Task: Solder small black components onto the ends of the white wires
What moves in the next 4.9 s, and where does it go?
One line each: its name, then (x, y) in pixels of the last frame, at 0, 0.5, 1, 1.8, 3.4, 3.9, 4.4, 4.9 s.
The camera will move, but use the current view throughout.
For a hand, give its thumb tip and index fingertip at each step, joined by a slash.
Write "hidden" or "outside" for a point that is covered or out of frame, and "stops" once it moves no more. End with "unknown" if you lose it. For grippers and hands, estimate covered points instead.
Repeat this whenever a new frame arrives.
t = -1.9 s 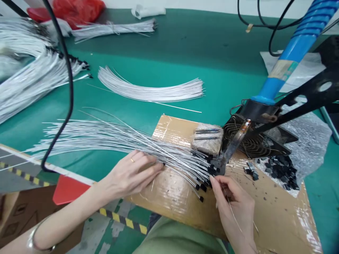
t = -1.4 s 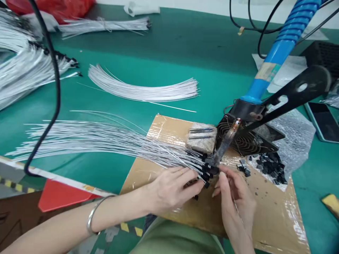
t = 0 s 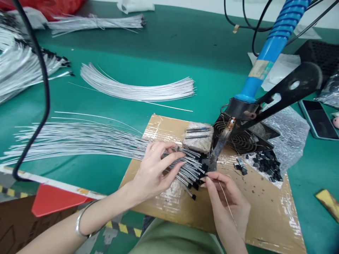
thin solder wire: (228, 205) (240, 213) (244, 197) (245, 206) hidden hidden (247, 185) (229, 208)
white wire pair: hidden hidden hidden hidden hidden (131, 99) (108, 122) (112, 138)
left hand: (180, 158)/(185, 156) (181, 156)/(182, 155) (187, 153)/(186, 155) (182, 156)/(184, 160) (166, 104)/(167, 96) (155, 91)/(155, 96) (131, 126)/(126, 131) (145, 167)/(138, 180)
right hand: (207, 178)/(207, 176) (233, 178)/(213, 170) (245, 181)/(227, 182) (240, 178)/(222, 185) unknown

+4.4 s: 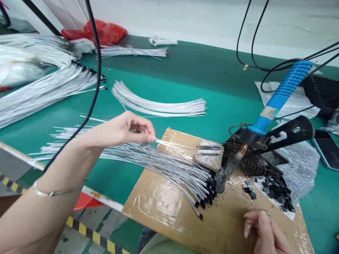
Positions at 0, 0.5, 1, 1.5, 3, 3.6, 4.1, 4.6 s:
thin solder wire: (257, 210) (240, 231) (237, 231) (232, 229) (240, 227) (240, 224) stops
white wire pair: (139, 134) (140, 149) (142, 162) (143, 163) (150, 166) (150, 168) stops
left hand: (155, 139)/(150, 143) (163, 178)/(156, 189) (167, 182)/(160, 192) (200, 205)/(201, 217) (212, 196)/(208, 208) (209, 198)/(206, 214) (209, 196)/(207, 210) (208, 196)/(209, 208)
right hand: (257, 212)/(247, 218) (215, 203)/(213, 219) (211, 202)/(211, 219) (214, 208)/(213, 225) (218, 203)/(212, 199) (219, 203)/(213, 208) (220, 201)/(213, 209) (221, 200)/(213, 203)

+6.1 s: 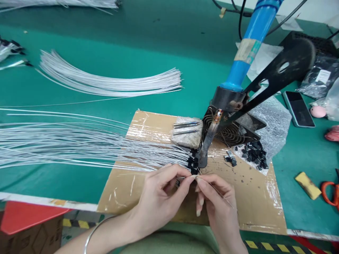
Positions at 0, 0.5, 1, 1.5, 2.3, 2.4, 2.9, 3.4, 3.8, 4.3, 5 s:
thin solder wire: (218, 193) (219, 190) (221, 193) (246, 193) (255, 196) (255, 197) (260, 198) (249, 196) (243, 195) (239, 198) (235, 206)
small black component: hidden hidden hidden hidden (235, 163) (234, 162) (234, 163) (221, 173) (195, 177) (190, 170) (194, 177)
right hand: (200, 180)/(196, 183) (201, 180)/(197, 188) (201, 179)/(197, 180) (225, 171)/(223, 165) (239, 162)/(237, 163) (236, 164)/(236, 165) (235, 167)/(234, 167) (221, 174)/(221, 174) (217, 178)/(214, 179) (219, 172)/(210, 175) (206, 177)/(208, 186)

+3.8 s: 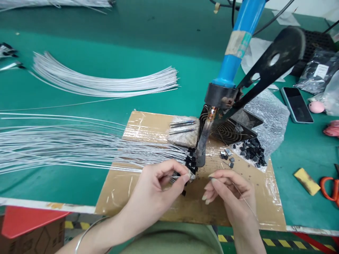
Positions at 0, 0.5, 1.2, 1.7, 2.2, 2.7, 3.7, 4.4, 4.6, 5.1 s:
thin solder wire: (240, 193) (236, 196) (233, 205) (227, 197) (225, 198) (224, 198) (222, 192) stops
white wire pair: (108, 167) (107, 165) (109, 167) (111, 167) (112, 166) (111, 162) (112, 153) (110, 153) stops
small black component: (192, 176) (187, 170) (191, 176) (195, 181) (195, 181) (194, 171) (194, 159) stops
left hand: (185, 174)/(187, 182) (185, 171)/(183, 178) (187, 176)/(187, 183) (192, 178)/(193, 188) (190, 176)/(191, 187) (191, 169)/(190, 179) (190, 159)/(191, 167) stops
right hand: (214, 177)/(211, 178) (216, 170)/(207, 174) (204, 176)/(207, 185) (198, 172)/(197, 180) (199, 171)/(197, 180) (220, 177)/(214, 169) (205, 171)/(210, 183) (209, 170)/(211, 183) stops

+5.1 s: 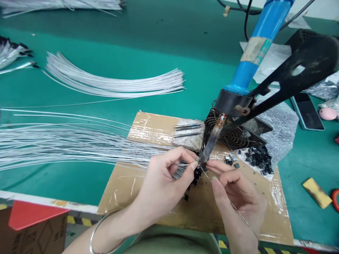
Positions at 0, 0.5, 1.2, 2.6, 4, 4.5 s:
thin solder wire: (228, 200) (229, 201) (228, 202) (224, 205) (224, 209) (224, 209)
right hand: (214, 176)/(216, 191) (213, 176)/(215, 191) (212, 176)/(214, 190) (210, 179)/(210, 190) (206, 179)/(207, 184) (206, 178)/(208, 184)

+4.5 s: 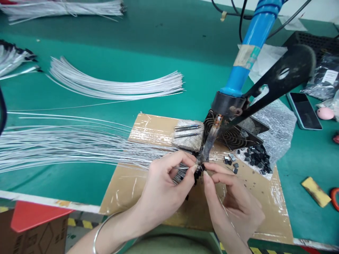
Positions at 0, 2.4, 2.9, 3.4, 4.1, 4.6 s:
thin solder wire: (223, 207) hidden hidden hidden (220, 208) (216, 208)
white wire pair: hidden (117, 104) (108, 99) (92, 104) (104, 158) (99, 158)
left hand: (192, 165)/(197, 174) (149, 100)/(149, 91) (135, 89)/(135, 91) (132, 104)/(125, 111) (144, 173)/(137, 184) (171, 186)/(177, 178)

